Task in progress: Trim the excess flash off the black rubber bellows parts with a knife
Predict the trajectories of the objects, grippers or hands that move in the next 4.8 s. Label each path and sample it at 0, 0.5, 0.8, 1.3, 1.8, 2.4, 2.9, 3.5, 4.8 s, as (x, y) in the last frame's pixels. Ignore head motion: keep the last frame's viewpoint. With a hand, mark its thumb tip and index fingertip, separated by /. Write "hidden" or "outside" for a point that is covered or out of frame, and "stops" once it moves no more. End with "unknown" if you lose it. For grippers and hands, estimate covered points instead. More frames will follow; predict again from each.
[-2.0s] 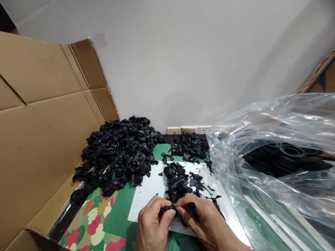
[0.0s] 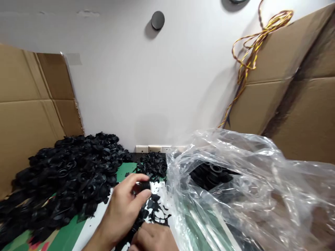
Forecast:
black-handled trimming knife: hidden hidden hidden (174, 234) (143, 215) (150, 194) (154, 194) (140, 216) (157, 199)
black rubber bellows part: (142, 186) (215, 158) hidden hidden hidden hidden hidden hidden hidden
black rubber bellows part: hidden hidden hidden hidden hidden (138, 209) (130, 212) (125, 222) (127, 209)
cluster of rubber bellows joined by flash: (140, 216) (140, 216) (140, 216) (130, 228) (129, 222) (123, 220) (125, 243) outside (128, 235)
left hand: (149, 193)/(152, 184) (230, 179)/(223, 160) (236, 191)/(227, 170) (137, 204)/(138, 209) (122, 223)/(125, 227) (116, 199)/(119, 203) (130, 222)/(134, 206) (136, 228)/(135, 218) (131, 211)/(127, 206)

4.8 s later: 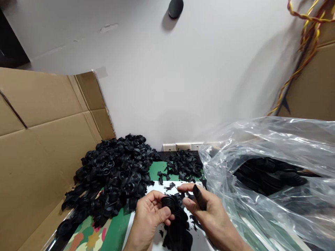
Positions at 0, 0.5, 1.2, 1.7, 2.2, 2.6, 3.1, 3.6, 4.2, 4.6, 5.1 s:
black-handled trimming knife: (199, 197) (186, 202) (191, 205) (189, 215) (206, 183) (184, 197) (186, 210) (177, 236) (198, 194) (181, 225) (197, 203)
black rubber bellows part: (169, 204) (169, 203) (171, 210) (175, 220) (163, 241) (153, 219) (161, 215) (163, 218) (163, 222) (166, 214) (166, 213)
cluster of rubber bellows joined by flash: (178, 231) (183, 234) (183, 236) (186, 240) (187, 202) (182, 241) stops
left hand: (173, 207)/(167, 202) (169, 197)/(165, 194) (170, 203)/(170, 201) (178, 208)/(176, 213) (166, 234)/(168, 235) (152, 216)/(153, 209) (160, 214)/(159, 204) (170, 223)/(164, 215) (165, 218)/(162, 212) (162, 210)/(161, 198) (161, 204)/(166, 201)
right hand: (183, 197)/(180, 192) (175, 212)/(175, 200) (179, 206)/(174, 205) (186, 210)/(183, 218) (192, 180)/(193, 186) (178, 196)/(181, 204) (175, 211)/(174, 211) (180, 220)/(172, 224) (190, 189)/(194, 204) (177, 222)/(171, 226) (183, 200)/(182, 204)

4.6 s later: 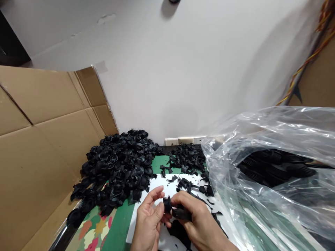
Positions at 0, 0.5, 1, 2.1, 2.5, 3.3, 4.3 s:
black-handled trimming knife: (181, 214) (198, 193) (188, 201) (190, 220) (178, 235) (192, 192) (201, 192)
black rubber bellows part: (167, 204) (167, 203) (168, 203) (166, 212) (171, 214) (159, 206) (157, 210)
left hand: (163, 200)/(162, 189) (162, 195)/(167, 192) (166, 198)/(167, 192) (169, 217)/(169, 200) (179, 218)/(177, 205) (163, 212)/(162, 197) (166, 214)/(157, 203)
right hand: (178, 212)/(172, 215) (183, 191)/(183, 195) (180, 200)/(182, 210) (182, 204)/(174, 203) (180, 210)/(176, 216) (190, 194)/(187, 197) (189, 188)/(188, 203)

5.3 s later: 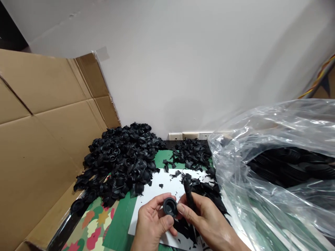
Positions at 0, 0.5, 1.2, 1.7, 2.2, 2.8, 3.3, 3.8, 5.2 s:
black-handled trimming knife: (189, 197) (190, 197) (189, 196) (188, 197) (189, 197) (189, 196) (189, 195) (190, 195) (216, 174)
cluster of rubber bellows joined by flash: (187, 229) hidden hidden hidden hidden hidden hidden hidden (201, 206)
left hand: (176, 214)/(171, 195) (178, 212)/(172, 196) (184, 220)/(175, 201) (179, 214)/(172, 201) (179, 220)/(172, 200) (177, 218)/(171, 199) (180, 217)/(173, 199) (180, 217)/(172, 198) (196, 207)/(193, 209)
right hand: (176, 202)/(179, 212) (179, 206)/(179, 212) (177, 201)/(182, 213) (181, 210)/(179, 214) (176, 206)/(178, 211) (176, 204)/(178, 211) (177, 205)/(179, 209) (176, 203)/(179, 211) (203, 176)/(203, 179)

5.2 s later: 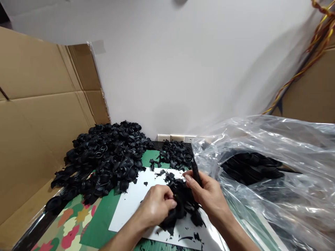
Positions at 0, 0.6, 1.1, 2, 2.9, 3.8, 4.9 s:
black-handled trimming knife: (196, 173) (178, 185) (179, 185) (179, 194) (200, 172) (195, 191) (194, 207)
black rubber bellows part: hidden (164, 193) (161, 193) (163, 193) (165, 212) (155, 208) (160, 213)
cluster of rubber bellows joined by flash: (181, 202) (170, 191) (170, 185) (172, 210) (185, 200) (168, 226) (168, 226)
left hand: (177, 203)/(174, 205) (169, 188)/(165, 192) (163, 181)/(162, 188) (169, 190)/(167, 200) (168, 212)/(166, 222) (155, 210)/(155, 200) (161, 215)/(161, 206)
right hand: (185, 174)/(184, 177) (171, 188)/(168, 186) (174, 184)/(174, 192) (169, 190)/(168, 198) (189, 167)/(188, 178) (171, 194)/(171, 198) (174, 196)/(171, 199)

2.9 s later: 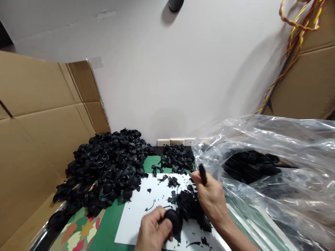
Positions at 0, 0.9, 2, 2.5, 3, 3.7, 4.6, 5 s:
black-handled trimming knife: (203, 175) (199, 195) (200, 212) (204, 199) (203, 205) (203, 201) (208, 200) (201, 206)
black rubber bellows part: (172, 220) (162, 217) (167, 221) (162, 218) (166, 222) (161, 217) (163, 223) (163, 223)
cluster of rubber bellows joined by flash: (191, 205) (176, 232) stops
left hand: (175, 220)/(174, 230) (162, 218)/(161, 208) (168, 223)/(167, 213) (166, 220)/(164, 208) (169, 221)/(168, 212) (168, 226)/(162, 209) (172, 232)/(165, 214) (175, 232)/(167, 214)
right hand: (191, 171)/(191, 183) (176, 200)/(176, 205) (179, 203)/(177, 206) (180, 207)/(178, 204) (176, 211)/(174, 214) (177, 208)/(176, 207) (182, 209)/(180, 207) (175, 217)/(173, 217)

